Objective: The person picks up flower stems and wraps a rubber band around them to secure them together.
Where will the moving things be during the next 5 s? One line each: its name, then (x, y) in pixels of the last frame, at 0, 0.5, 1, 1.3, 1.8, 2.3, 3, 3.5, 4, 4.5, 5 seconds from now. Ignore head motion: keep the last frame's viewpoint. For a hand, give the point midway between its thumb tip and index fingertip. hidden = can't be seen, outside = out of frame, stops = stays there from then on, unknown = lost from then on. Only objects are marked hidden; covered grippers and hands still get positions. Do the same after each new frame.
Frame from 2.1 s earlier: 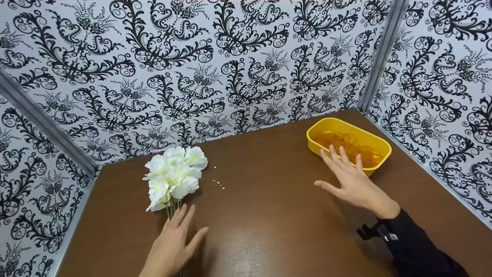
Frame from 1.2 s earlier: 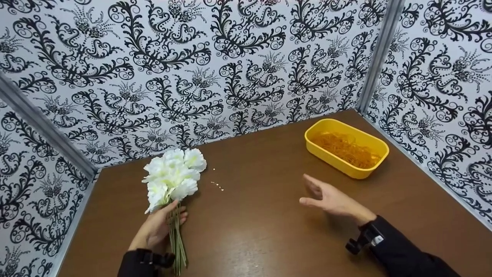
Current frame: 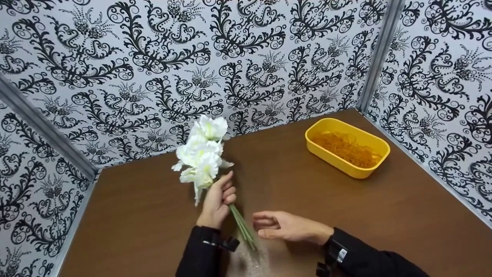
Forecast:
bunch of white flowers with green stems: (206, 169) (215, 164) (225, 159) (227, 161) (232, 163) (231, 163) (228, 161) (216, 161) stops
left hand: (228, 180) (242, 179) (252, 179) (254, 181) (248, 179) (246, 179) (245, 180) (236, 177) stops
right hand: (257, 226) (253, 237) (252, 231) (257, 223) (258, 227) (260, 231) (256, 233) (316, 158) (349, 158) (352, 163) (349, 159)

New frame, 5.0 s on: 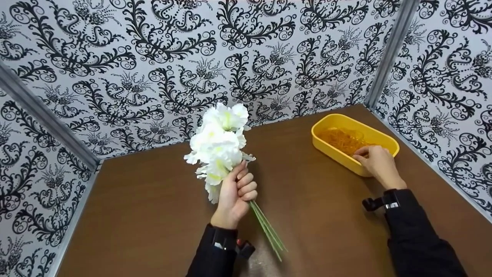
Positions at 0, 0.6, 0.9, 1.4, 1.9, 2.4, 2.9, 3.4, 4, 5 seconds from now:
bunch of white flowers with green stems: (221, 157) (221, 157) (220, 157) (217, 157) (216, 159) (221, 161) (231, 164) (236, 164) (220, 160) (191, 172)
thin orange rubber band: hidden hidden (345, 147) (310, 195) (292, 239) (277, 234) (274, 224) (273, 210) (263, 205) (254, 222)
left hand: (242, 173) (241, 173) (239, 172) (238, 171) (237, 171) (242, 174) (251, 176) (255, 177) (240, 172) (216, 175)
right hand: (356, 157) (358, 149) (347, 147) (313, 193) (295, 233) (284, 236) (280, 219) (280, 200) (274, 207) (264, 256)

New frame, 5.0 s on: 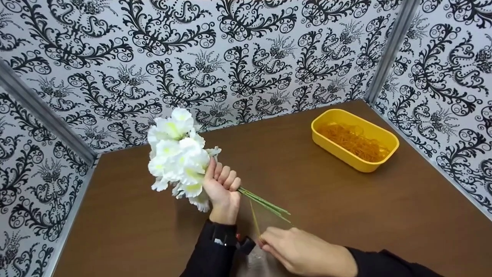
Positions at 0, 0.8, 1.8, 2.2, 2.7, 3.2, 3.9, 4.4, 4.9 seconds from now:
bunch of white flowers with green stems: (191, 166) (218, 158) (198, 156) (210, 154) (204, 160) (184, 170) (181, 158) (187, 167) (163, 168)
thin orange rubber band: (254, 217) (270, 203) (261, 208) (276, 203) (270, 208) (255, 212) (271, 209) (264, 207) (257, 209)
left hand: (216, 170) (240, 173) (224, 170) (237, 173) (232, 173) (212, 175) (214, 169) (209, 171) (195, 172)
right hand: (264, 250) (276, 197) (278, 232) (293, 195) (277, 204) (261, 250) (290, 218) (279, 214) (266, 239)

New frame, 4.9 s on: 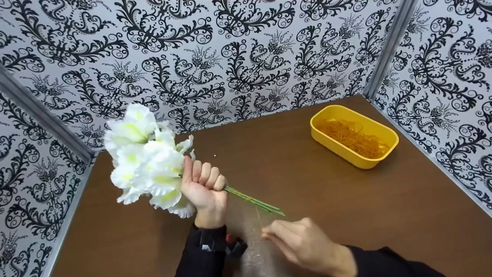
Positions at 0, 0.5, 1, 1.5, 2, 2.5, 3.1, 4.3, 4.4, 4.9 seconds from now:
bunch of white flowers with green stems: (160, 168) (154, 163) (170, 159) (209, 163) (194, 159) (219, 149) (257, 139) (257, 158) stops
thin orange rubber band: (256, 208) (258, 202) (262, 206) (269, 214) (265, 209) (264, 212) (266, 207) (269, 213) stops
left hand: (193, 171) (190, 168) (200, 166) (230, 171) (218, 166) (240, 161) (268, 169) (268, 189) stops
right hand: (265, 238) (290, 218) (287, 213) (276, 215) (275, 214) (271, 226) (269, 222) (274, 227) stops

